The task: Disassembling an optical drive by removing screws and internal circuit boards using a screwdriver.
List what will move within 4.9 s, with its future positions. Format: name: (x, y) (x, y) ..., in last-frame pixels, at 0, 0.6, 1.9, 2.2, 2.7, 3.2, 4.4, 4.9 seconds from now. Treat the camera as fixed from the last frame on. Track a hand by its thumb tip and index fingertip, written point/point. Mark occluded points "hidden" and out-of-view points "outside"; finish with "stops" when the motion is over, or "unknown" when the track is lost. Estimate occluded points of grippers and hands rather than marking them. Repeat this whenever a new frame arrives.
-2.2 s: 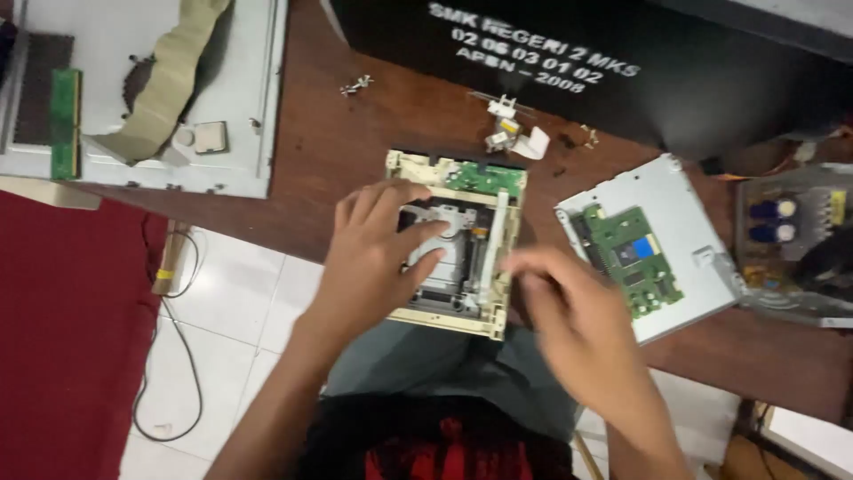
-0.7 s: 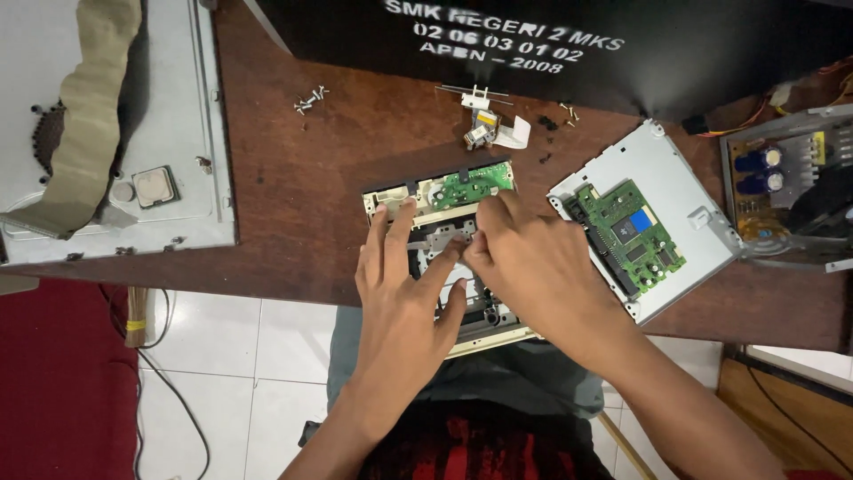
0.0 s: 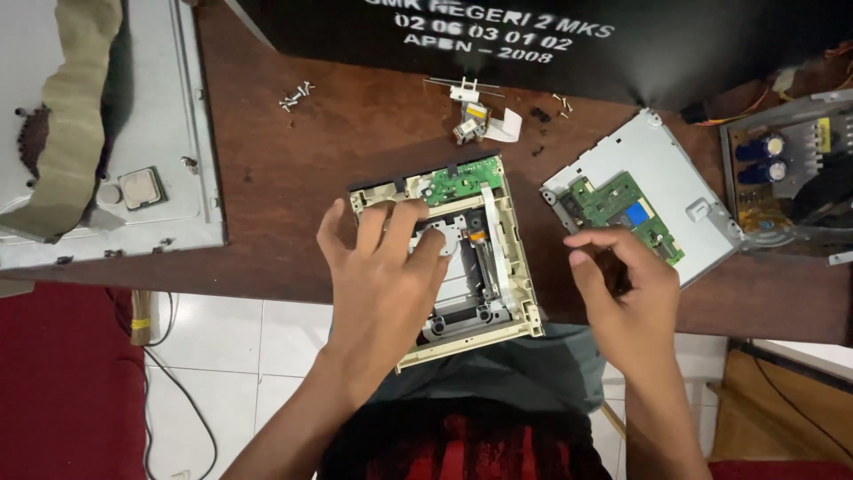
spindle motor with metal plate and ribbon: (446, 237) (445, 234) hidden (652, 128) stops
amber-handled screwdriver: hidden hidden hidden (599, 321) (601, 308) (568, 305) (548, 284) (548, 283)
left hand: (432, 248)/(430, 250) (429, 258)/(435, 252) (656, 126)/(684, 134) (600, 144)/(575, 139) (501, 300)/(512, 290) (498, 264)/(481, 265) (510, 275)/(501, 261) (507, 279)/(504, 261)
right hand: (581, 251)/(569, 245) (556, 262)/(544, 254) (581, 307)/(571, 301) (608, 311)/(592, 275) (598, 300)/(634, 269) (562, 304)/(595, 280) (540, 282)/(567, 264) (540, 279)/(571, 260)

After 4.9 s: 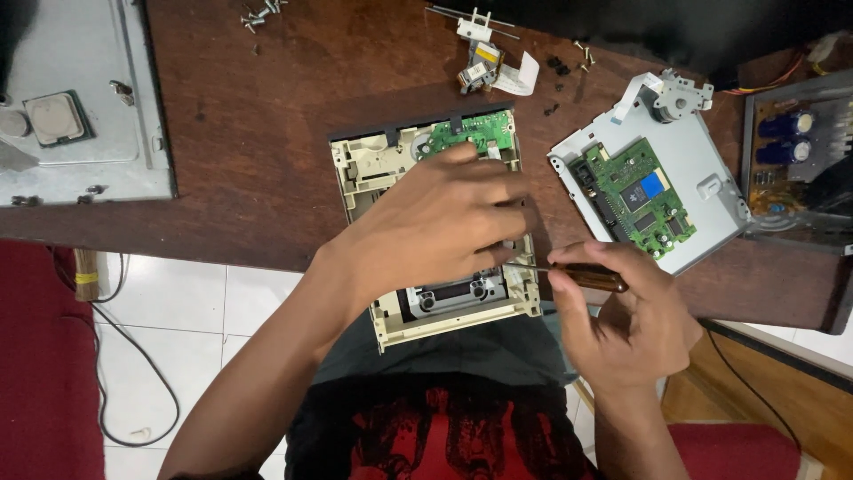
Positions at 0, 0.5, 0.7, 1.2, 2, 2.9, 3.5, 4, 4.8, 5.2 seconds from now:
amber-handled screwdriver: (564, 272) (567, 270) (559, 275) (507, 284) hidden hidden hidden hidden hidden hidden
left hand: (509, 260)/(506, 240) (514, 253)/(506, 238) (517, 259)/(505, 243) (506, 290)/(500, 291) (545, 290)/(494, 282) (460, 263)/(487, 279) (542, 294)/(472, 275) (513, 271)/(515, 280) (538, 271)/(509, 265) (527, 279)/(508, 255)
right hand: (554, 267)/(593, 248) (557, 266)/(595, 244) (548, 268)/(575, 255) (547, 314)/(507, 305) (597, 289)/(566, 291) (518, 311)/(525, 302) (517, 278)/(609, 312) (539, 307)/(576, 284) (608, 296)/(562, 296) (512, 293)/(573, 278)

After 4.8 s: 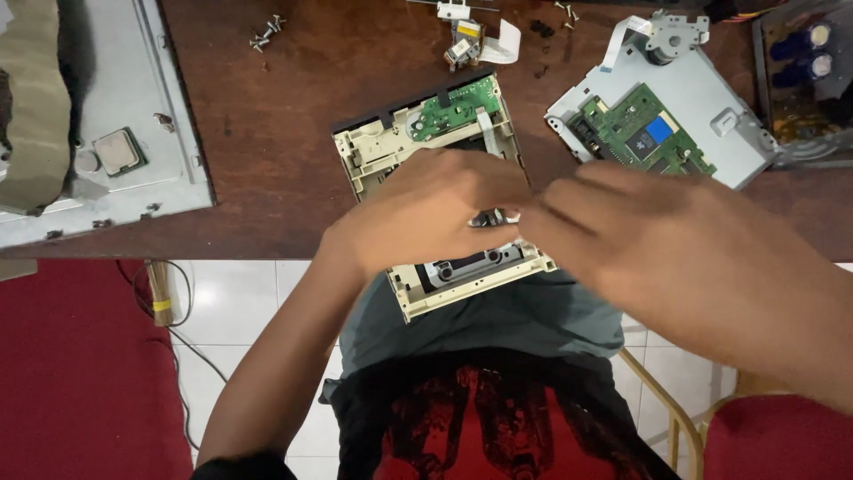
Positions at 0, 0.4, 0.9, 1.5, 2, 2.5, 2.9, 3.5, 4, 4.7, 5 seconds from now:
amber-handled screwdriver: hidden hidden hidden (555, 224) (587, 237) (567, 209) (540, 166) (551, 164) (496, 173) (514, 179) (511, 175)
left hand: (534, 221)/(511, 223) (527, 232)/(511, 216) (543, 233)/(511, 222) (486, 224)/(484, 234) (475, 223)/(484, 222) (475, 190)/(498, 191) (502, 183)/(508, 187) (508, 189)/(479, 193) (462, 184)/(450, 184) (537, 214)/(524, 193) (496, 179)/(458, 189)
right hand: (611, 238)/(563, 243) (514, 247)/(572, 224) (509, 245)/(555, 206) (582, 220)/(614, 241) (595, 250)/(598, 230) (557, 230)/(572, 202) (527, 178)/(543, 166) (508, 181)/(577, 171) (561, 182)/(514, 176) (487, 213)/(526, 108) (606, 174)/(476, 141)

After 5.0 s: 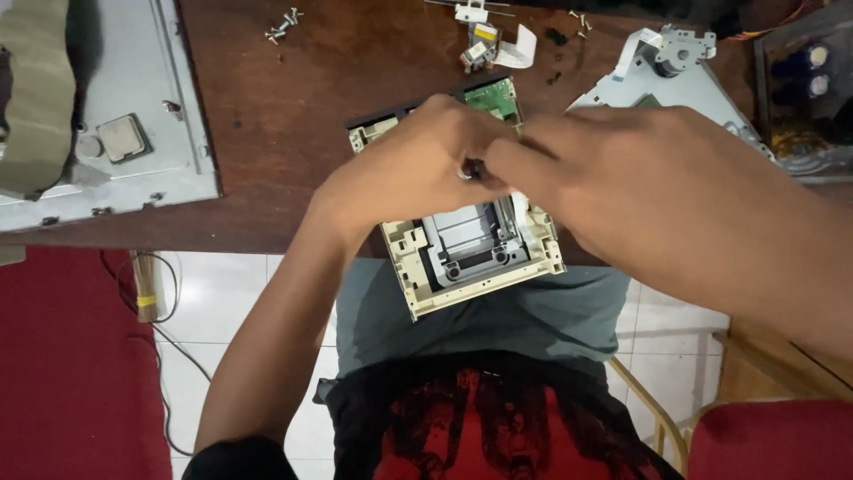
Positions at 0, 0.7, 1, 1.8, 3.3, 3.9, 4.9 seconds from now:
beige optical drive chassis: (457, 196) (458, 196) (457, 194) (447, 208) (448, 219) (448, 219) (376, 210)
amber-handled screwdriver: (523, 169) (515, 161) (561, 170) (700, 197) (717, 265) (688, 246) (510, 218)
stepper motor with lead screw: (504, 213) (504, 213) (504, 213) hidden (459, 70) (403, 57) (389, 36)
left hand: (507, 173)/(470, 182) (511, 173)/(491, 175) (482, 183)/(486, 186) (480, 206)/(466, 228) (409, 62)/(410, 66) (353, 52)/(364, 67) (351, 254)/(328, 217)
right hand: (615, 172)/(491, 135) (523, 184)/(549, 138) (553, 166)/(576, 157) (725, 196)/(708, 177) (748, 262)/(733, 255) (715, 242)/(703, 241) (515, 223)/(509, 215)

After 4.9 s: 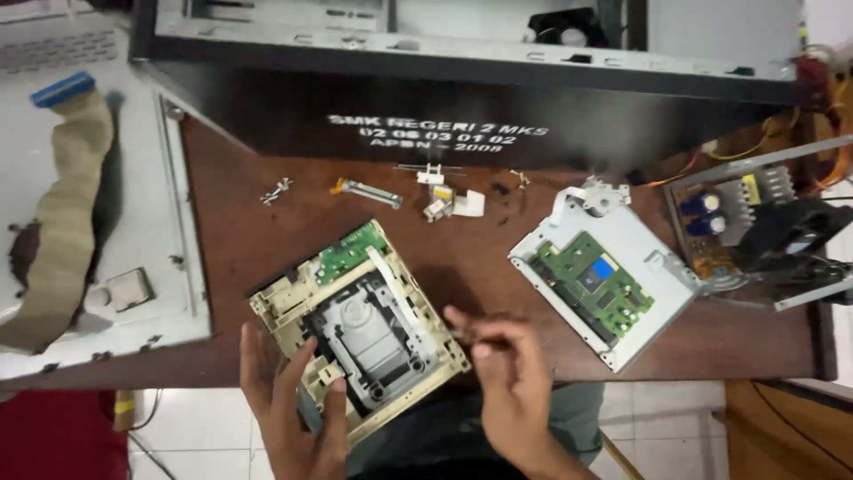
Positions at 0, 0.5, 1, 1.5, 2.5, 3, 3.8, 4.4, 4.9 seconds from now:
beige optical drive chassis: (360, 333) (325, 305) stops
amber-handled screwdriver: (477, 341) (555, 336) (550, 351) (564, 350) (579, 393) (559, 420) (566, 431) (559, 428) (541, 422)
laser pickup with white ribbon cable: (440, 196) (440, 196) (452, 222) (464, 303) (468, 333) (474, 352) (476, 351) stops
left hand: (337, 377)/(316, 343) (432, 271)/(421, 233) (454, 241)/(457, 232) (458, 318)/(465, 278) (468, 349)/(470, 351) (477, 359)/(472, 337) (476, 358)/(468, 335) (468, 346)/(477, 341) (461, 345)/(473, 342)
right hand: (482, 347)/(477, 337) (559, 346)/(549, 331) (548, 360)/(539, 340) (558, 360)/(549, 344) (575, 412)/(563, 391) (561, 427)/(539, 406) (569, 437)/(549, 408) (570, 432)/(545, 415) (557, 418)/(520, 453)

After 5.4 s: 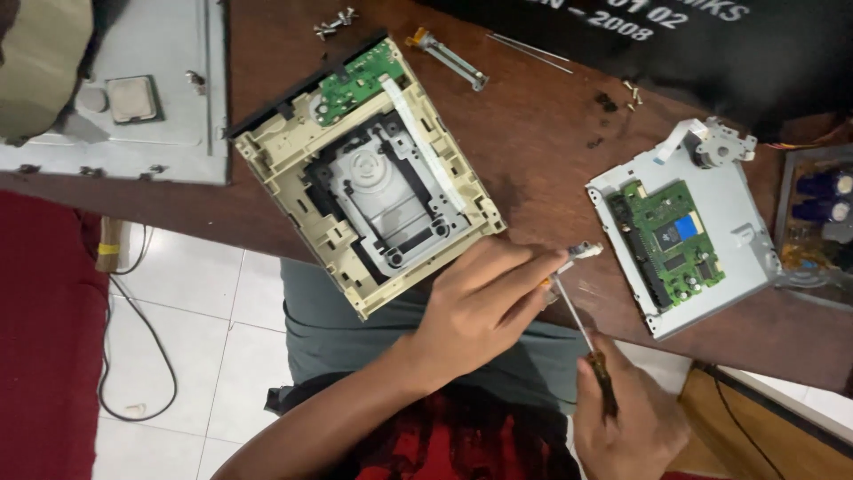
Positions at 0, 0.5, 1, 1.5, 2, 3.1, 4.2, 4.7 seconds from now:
beige optical drive chassis: (368, 177) (368, 177) (367, 174) (371, 177) (363, 198) (362, 168) (577, 70) (366, 33)
amber-handled screwdriver: (594, 356) (693, 366) (620, 322) (583, 340) (550, 326) (551, 234) (682, 229) (577, 221)
laser pickup with white ribbon cable: (566, 261) (578, 251) (567, 243) (567, 243) (567, 243) (567, 243) hidden hidden
left hand: (547, 279)/(562, 258) (566, 260)/(573, 235) (467, 279)/(409, 224) (443, 266)/(406, 246) (451, 308)/(394, 258) (430, 262)/(386, 267) (496, 210)/(376, 184) (412, 148)/(358, 166)
right hand: (587, 361)/(596, 337) (674, 345)/(674, 330) (613, 324)/(603, 310) (579, 342)/(572, 329) (541, 332)/(523, 318) (477, 246)/(520, 253) (657, 268)/(615, 225) (576, 239)/(578, 219)

